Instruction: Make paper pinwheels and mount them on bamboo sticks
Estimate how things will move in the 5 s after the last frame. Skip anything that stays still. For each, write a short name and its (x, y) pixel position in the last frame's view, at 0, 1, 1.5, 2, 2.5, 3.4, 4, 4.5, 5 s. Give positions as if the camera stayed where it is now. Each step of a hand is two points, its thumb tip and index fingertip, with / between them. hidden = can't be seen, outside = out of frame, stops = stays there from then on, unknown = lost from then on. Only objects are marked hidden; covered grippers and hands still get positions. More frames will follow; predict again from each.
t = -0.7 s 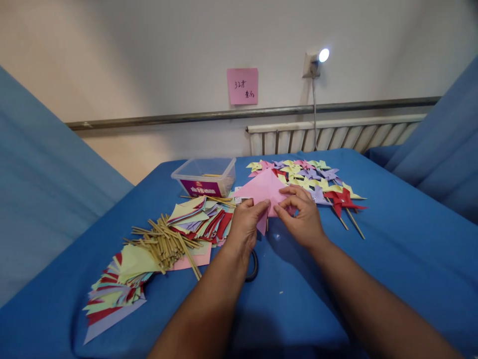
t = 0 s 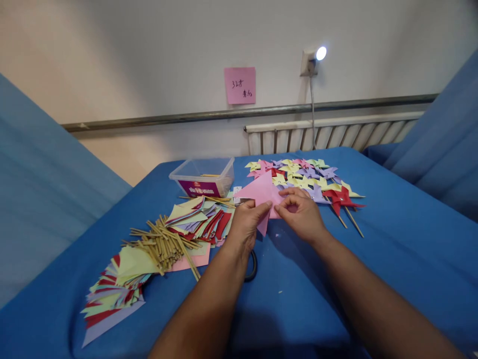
pink paper pinwheel sheet: (264, 196) (263, 199) (279, 215) (276, 211) (286, 196) (278, 202) (258, 195) stops
left hand: (274, 203)/(266, 208) (275, 205)/(267, 208) (276, 216)/(267, 220) (274, 216)/(270, 218) (279, 201)/(276, 204) (278, 206)/(272, 205) (257, 197)/(255, 192) (256, 195)/(255, 191) (259, 198)/(258, 193)
right hand: (276, 205)/(281, 211) (275, 206)/(279, 210) (280, 208)/(274, 197) (272, 212)/(273, 201) (288, 194)/(293, 187) (279, 201)/(285, 191) (285, 203)/(295, 186) (279, 213)/(268, 205) (267, 218)/(266, 217)

